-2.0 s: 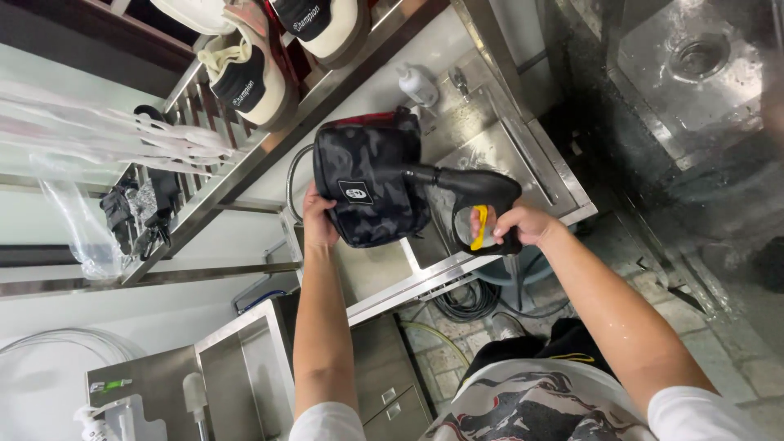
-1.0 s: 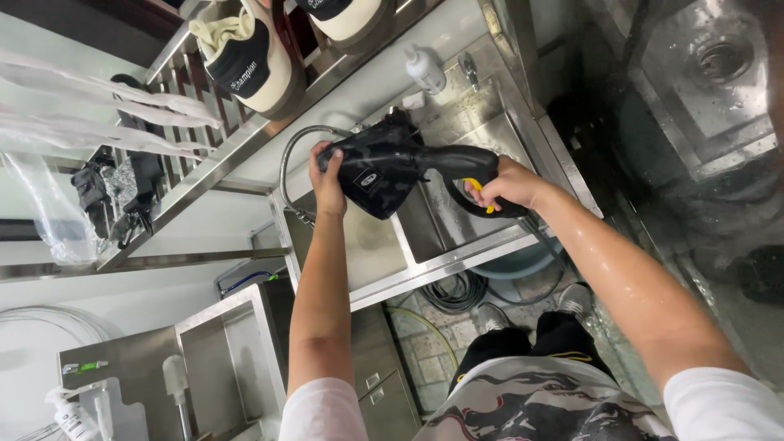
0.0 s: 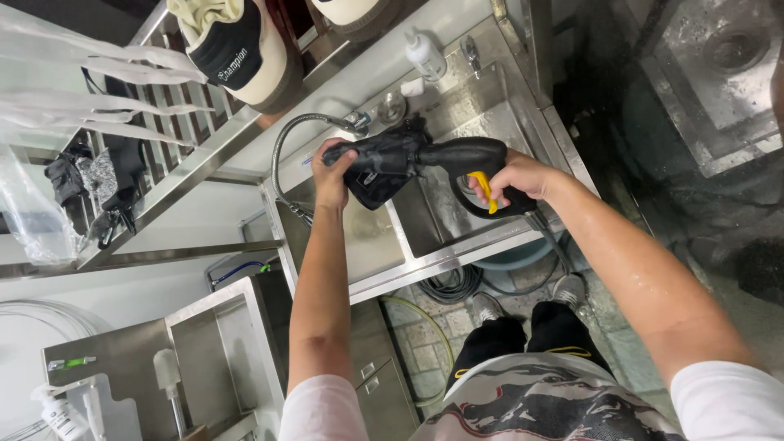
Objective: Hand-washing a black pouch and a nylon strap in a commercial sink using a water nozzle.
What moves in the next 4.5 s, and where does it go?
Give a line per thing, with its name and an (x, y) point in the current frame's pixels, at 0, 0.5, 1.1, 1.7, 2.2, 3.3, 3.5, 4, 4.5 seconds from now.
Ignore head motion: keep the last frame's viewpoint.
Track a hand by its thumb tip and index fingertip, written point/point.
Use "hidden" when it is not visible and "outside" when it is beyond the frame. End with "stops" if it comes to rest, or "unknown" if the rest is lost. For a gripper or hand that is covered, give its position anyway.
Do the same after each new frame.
black camouflage pouch: (380, 165) (390, 164) (393, 169) (407, 171) (411, 165) (408, 144) (410, 150) (408, 155) (359, 154)
black spray gun with yellow trigger: (463, 158) (463, 161) (464, 167) (466, 176) (467, 172) (465, 153) (463, 160) (462, 162) (482, 138)
left hand: (355, 154)/(345, 143) (369, 156)/(358, 144) (371, 156)/(360, 147) (387, 158)/(376, 150) (391, 153)/(380, 143) (385, 131)/(375, 124) (385, 134)/(376, 128) (384, 141)/(374, 135) (351, 136)/(340, 131)
right hand: (494, 193)/(475, 185) (491, 196)/(474, 188) (494, 200)/(477, 192) (490, 207)/(481, 200) (493, 203)/(477, 194) (482, 181)/(480, 176) (484, 184)/(483, 179) (489, 181)/(491, 173) (501, 172)/(505, 166)

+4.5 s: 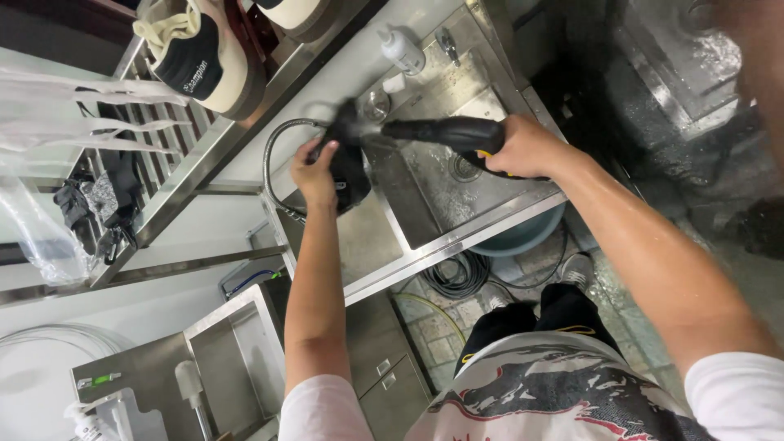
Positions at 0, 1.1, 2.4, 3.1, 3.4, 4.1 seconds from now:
black camouflage pouch: (345, 162) (429, 173) (395, 135) (386, 159) (394, 152) (369, 162)
black spray gun with yellow trigger: (463, 134) (505, 189) (492, 226) (489, 229) (482, 234) (507, 230)
left hand: (336, 145)/(324, 141) (390, 151)/(392, 154) (378, 142)/(381, 133) (367, 163)/(373, 155) (361, 166)/(366, 158) (343, 171)/(348, 164)
right hand: (486, 165)/(490, 159) (537, 218)/(533, 198) (539, 249)/(535, 228) (537, 254)/(530, 232) (529, 255)/(522, 235) (542, 253)/(540, 236)

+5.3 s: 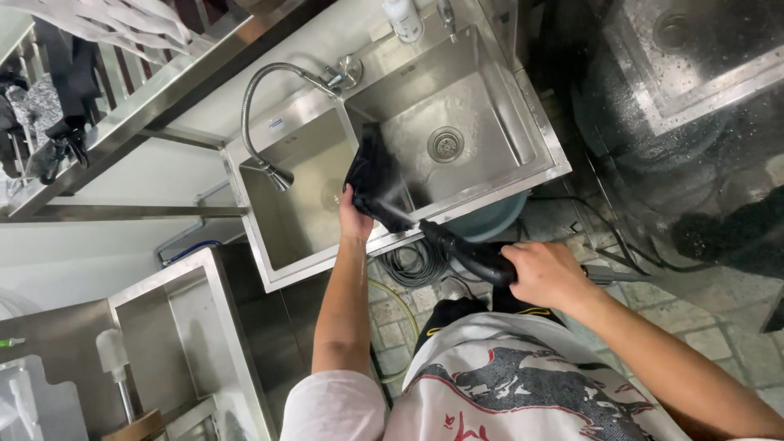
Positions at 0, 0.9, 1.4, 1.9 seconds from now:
black camouflage pouch: (379, 181) (361, 161) (282, 170) (276, 183)
black spray gun with yellow trigger: (473, 255) (485, 112) (433, 16) (392, 131)
left hand: (346, 185)/(359, 174) (330, 154)/(330, 155) (257, 182)/(251, 175) (239, 201)/(234, 193)
right hand: (517, 278)/(509, 258) (501, 164)/(511, 140) (451, 60)/(459, 29) (421, 139)/(404, 114)

